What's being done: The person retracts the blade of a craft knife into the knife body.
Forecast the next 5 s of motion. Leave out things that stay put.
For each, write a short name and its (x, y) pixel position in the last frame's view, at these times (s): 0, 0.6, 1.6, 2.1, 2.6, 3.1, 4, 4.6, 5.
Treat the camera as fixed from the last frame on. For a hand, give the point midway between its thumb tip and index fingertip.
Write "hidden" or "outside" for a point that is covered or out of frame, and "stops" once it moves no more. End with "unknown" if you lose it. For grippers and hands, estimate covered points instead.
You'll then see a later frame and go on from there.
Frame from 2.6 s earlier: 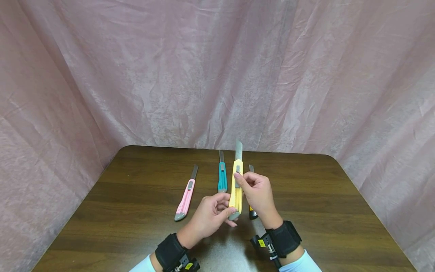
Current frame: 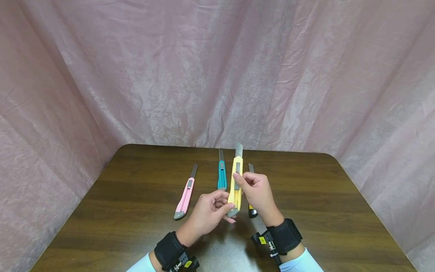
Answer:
left hand: (233, 202) (232, 202) (231, 198) (230, 199) (229, 198) (229, 198) (227, 197) stops
right hand: (234, 181) (232, 180) (231, 181) (230, 182) (229, 183) (229, 183) (228, 186) stops

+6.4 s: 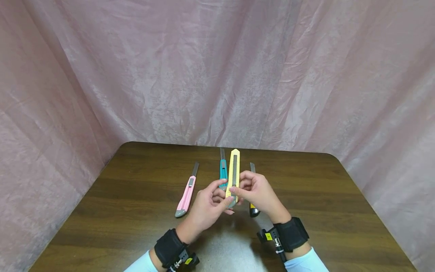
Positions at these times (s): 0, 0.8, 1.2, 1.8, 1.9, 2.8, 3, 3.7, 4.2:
pale yellow craft knife with gray cap: (234, 178) (259, 235) (262, 236) (266, 229) (266, 227) (267, 228) (267, 227) (266, 233) (266, 233)
bright yellow craft knife with black cap: (253, 206) (253, 206) (253, 206) (253, 206) (253, 206) (253, 206) (253, 206) (248, 195) (232, 191)
left hand: (231, 191) (262, 263) (262, 271) (266, 258) (265, 256) (265, 256) (266, 256) (249, 237) (223, 208)
right hand: (231, 188) (255, 236) (258, 242) (262, 232) (262, 231) (265, 193) (262, 190) (251, 181) (241, 174)

